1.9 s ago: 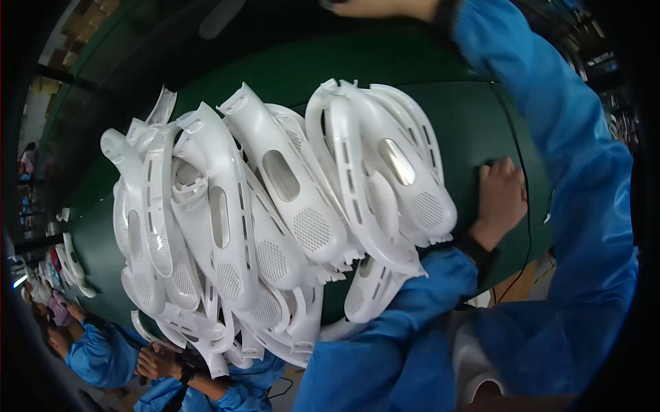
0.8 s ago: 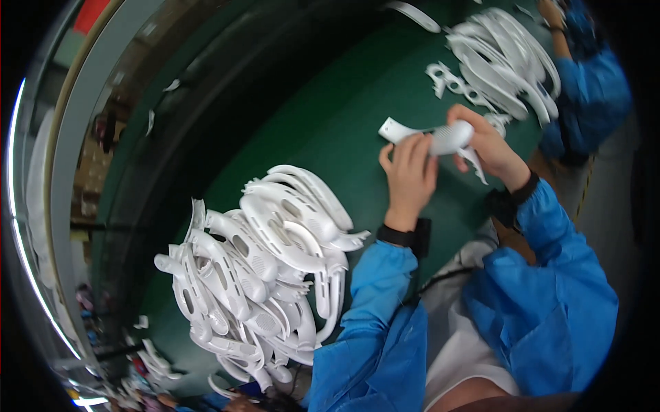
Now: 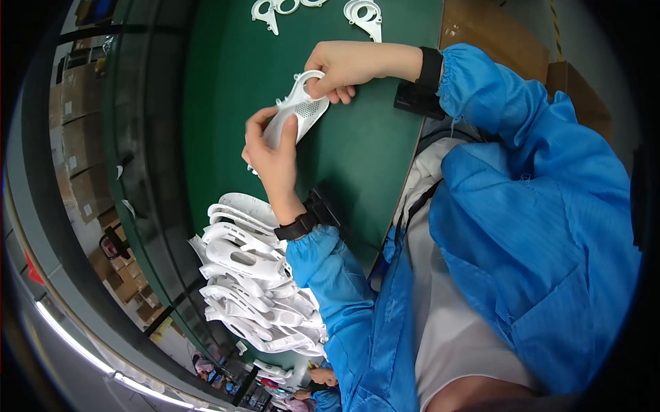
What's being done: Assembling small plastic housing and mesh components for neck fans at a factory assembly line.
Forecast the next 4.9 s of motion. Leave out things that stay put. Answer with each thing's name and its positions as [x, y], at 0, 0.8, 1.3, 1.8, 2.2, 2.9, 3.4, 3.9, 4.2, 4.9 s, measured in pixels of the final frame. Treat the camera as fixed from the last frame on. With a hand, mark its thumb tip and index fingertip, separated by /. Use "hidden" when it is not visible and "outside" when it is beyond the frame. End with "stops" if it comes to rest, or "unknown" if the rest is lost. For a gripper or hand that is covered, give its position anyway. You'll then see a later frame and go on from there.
white curved fan housing: [292, 118] [286, 130] [289, 122] [288, 124] [292, 116] [198, 76] [198, 40] stops
white curved fan housing: [197, 247] [197, 247] [197, 247] [197, 247] [197, 247] [197, 247] [198, 176] [265, 144] [315, 137] [319, 130]
white ring bracket with pointed tail: [307, 88] [306, 111] [304, 107] [304, 111] [303, 107] hidden hidden hidden hidden hidden
white ring bracket with pointed tail: [365, 18] [365, 18] [365, 18] [365, 18] [365, 18] hidden hidden hidden [362, 23] [396, 36]
left hand: [287, 118]/[271, 111] [307, 126]/[293, 119] [307, 124]/[296, 128] [309, 125]/[294, 122] [302, 117]/[283, 105] [310, 117]/[304, 114] [307, 105]/[301, 105] [299, 123]/[284, 123] [289, 146]/[282, 134] [308, 129]/[302, 120]
right hand: [313, 93]/[319, 96] [317, 108]/[296, 92] [321, 113]/[292, 102] [320, 111]/[293, 102] [304, 110]/[308, 95] [202, 96]/[193, 82] [195, 158]/[187, 153] [326, 91]/[317, 82] [372, 17]/outside [376, 25]/[373, 13]

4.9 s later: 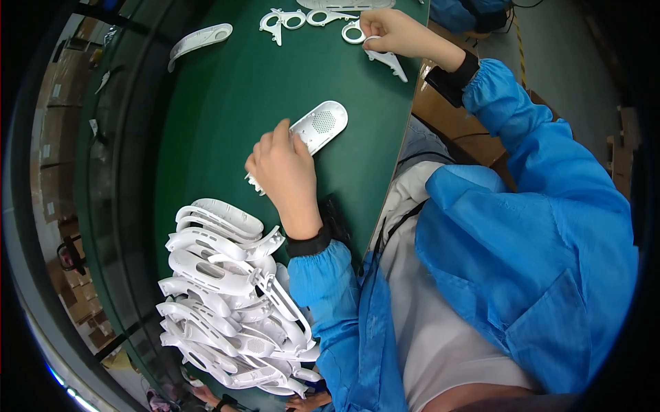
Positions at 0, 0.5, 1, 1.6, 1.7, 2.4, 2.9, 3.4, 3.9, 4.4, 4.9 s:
white curved fan housing: [305, 138] [296, 141] [305, 133] [301, 139] [298, 140] [307, 135] [240, 91] [180, 54] stops
white ring bracket with pointed tail: [384, 56] [316, 114] [326, 116] [325, 120] [325, 120] [321, 123] hidden hidden hidden hidden hidden
white ring bracket with pointed tail: [356, 31] [356, 31] [356, 31] [356, 31] [356, 31] [356, 31] [356, 31] [356, 33] [356, 35] [281, 106] [236, 113]
left hand: [297, 133]/[290, 125] [316, 136]/[305, 138] [313, 139]/[304, 141] [323, 147]/[310, 154] [322, 146]/[310, 152] [314, 137]/[294, 127] [297, 128]/[285, 119] [306, 142]/[306, 140] [316, 124]/[318, 125] [289, 135]/[288, 130] [298, 120]/[286, 117]
right hand: [366, 48]/[365, 37] [309, 92]/[312, 86] [337, 122]/[332, 109] [338, 121]/[332, 106] [339, 124]/[332, 110] [329, 129]/[319, 116] [270, 84]/[279, 78] [235, 67]/[213, 52] [367, 44]/[351, 28] [275, 105]/[287, 103] [232, 95]/[248, 100]

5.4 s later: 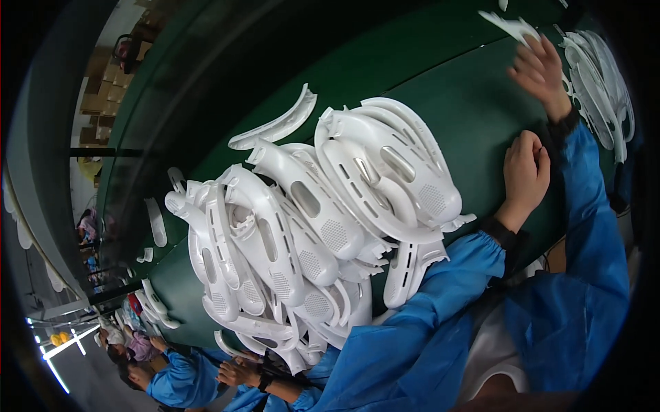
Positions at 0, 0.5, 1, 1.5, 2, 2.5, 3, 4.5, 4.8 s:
white curved fan housing: [277, 125] [291, 118] [553, 132] [572, 168] [578, 191] [582, 191] [576, 193] outside outside
white ring bracket with pointed tail: [514, 28] [541, 72] [559, 113] [569, 148] [541, 173] [545, 176] [540, 175] hidden hidden
left hand: [540, 148]/[537, 145] [515, 157]/[515, 149] [484, 111]/[493, 107] [526, 138]/[526, 132] [538, 181]/[533, 171] [539, 187]/[533, 180] [534, 177]/[531, 159] [529, 166]/[527, 148] [535, 166]/[533, 150]
right hand: [532, 33]/[531, 50] [320, 97]/[320, 87] [539, 164]/[541, 161] [576, 166]/[566, 173] [549, 179]/[553, 184] [548, 189]/[552, 178] [543, 187]/[548, 170] [568, 106]/[572, 90] [561, 103]/[569, 103]

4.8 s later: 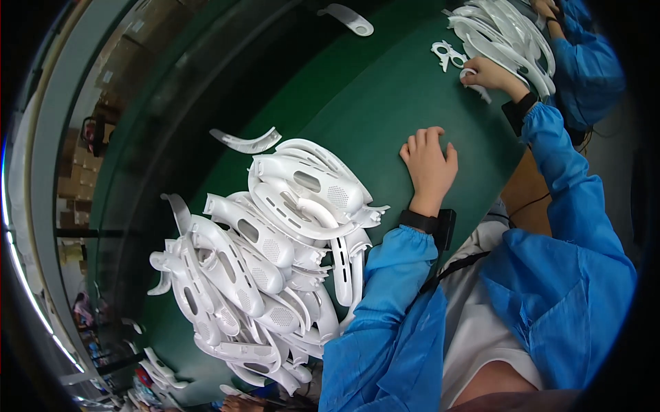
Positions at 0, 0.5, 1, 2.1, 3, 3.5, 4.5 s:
white curved fan housing: [247, 143] [247, 143] [257, 115] [257, 139] [388, 68] [476, 115] [453, 122]
white ring bracket with pointed tail: [473, 82] [278, 72] [278, 113] [272, 119] [389, 56] [516, 92] [479, 122]
left hand: [446, 144]/[438, 132] [451, 144]/[445, 136] [453, 150]/[440, 125] [454, 137]/[444, 124] [378, 116]/[371, 113] [432, 114]/[430, 107] [450, 137]/[443, 132]
right hand: [460, 80]/[470, 75] [275, 62]/[288, 67] [289, 128]/[292, 116] [300, 117]/[276, 108] [377, 66]/[368, 76] [503, 88]/[496, 104] [456, 140]/[456, 128]

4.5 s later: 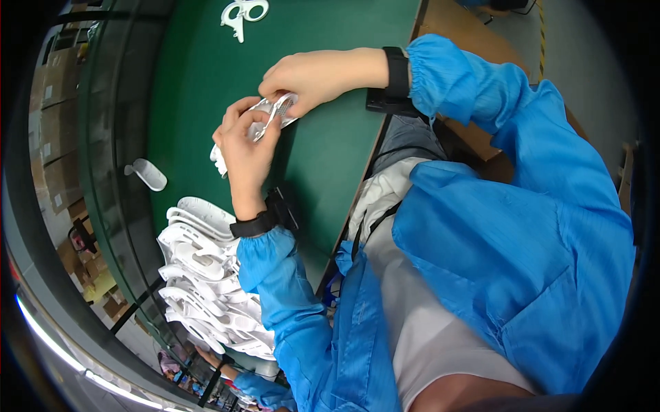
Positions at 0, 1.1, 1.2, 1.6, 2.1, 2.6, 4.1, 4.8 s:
white curved fan housing: [253, 126] [262, 131] [262, 131] [259, 136] [256, 140] [266, 135] hidden outside
white curved fan housing: [148, 173] [148, 173] [148, 173] [148, 173] [148, 173] [148, 173] hidden [218, 134]
white ring bracket with pointed tail: [276, 109] [290, 117] [291, 117] [283, 117] [286, 128] [287, 120] hidden hidden
left hand: [279, 120]/[271, 118] [278, 124]/[260, 108] [279, 124]/[261, 108] [283, 130]/[271, 131] [287, 137]/[275, 136] [286, 133]/[265, 122] [273, 113]/[267, 110] [227, 116]/[209, 107]
right hand: [292, 115]/[287, 100] [300, 108]/[282, 97] [298, 109]/[278, 99] [295, 113]/[277, 108] [304, 125]/[276, 114] [293, 124]/[288, 109] [171, 8]/outside [276, 90]/[267, 83]

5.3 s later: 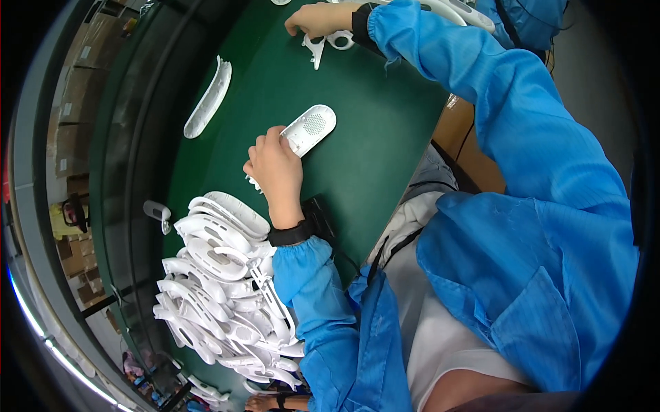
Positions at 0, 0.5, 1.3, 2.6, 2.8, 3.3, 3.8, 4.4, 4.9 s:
white curved fan housing: [296, 139] [288, 151] [197, 249] hidden hidden hidden hidden hidden hidden
white curved fan housing: [210, 100] [210, 100] [216, 69] [315, 146] [255, 171] [342, 116] [338, 121] [330, 125] [329, 128]
white ring bracket with pointed tail: [313, 45] [319, 52] [250, 58] [350, 120] [393, 121] [393, 82] [341, 111] [343, 121] [341, 127]
left hand: [282, 141]/[281, 131] [290, 172]/[261, 150] [213, 249]/[196, 246] [293, 161]/[283, 151] [229, 137]/[232, 133] [324, 109]/[313, 91] [338, 129]/[329, 134] [340, 140]/[330, 142] [340, 142]/[328, 133]
right hand: [311, 35]/[299, 33] [316, 41]/[313, 41] [247, 40]/[228, 38] [349, 105]/[329, 95] [384, 107]/[370, 102] [382, 70]/[392, 68] [345, 113]/[343, 102] [356, 125]/[355, 112] [353, 131]/[331, 117]

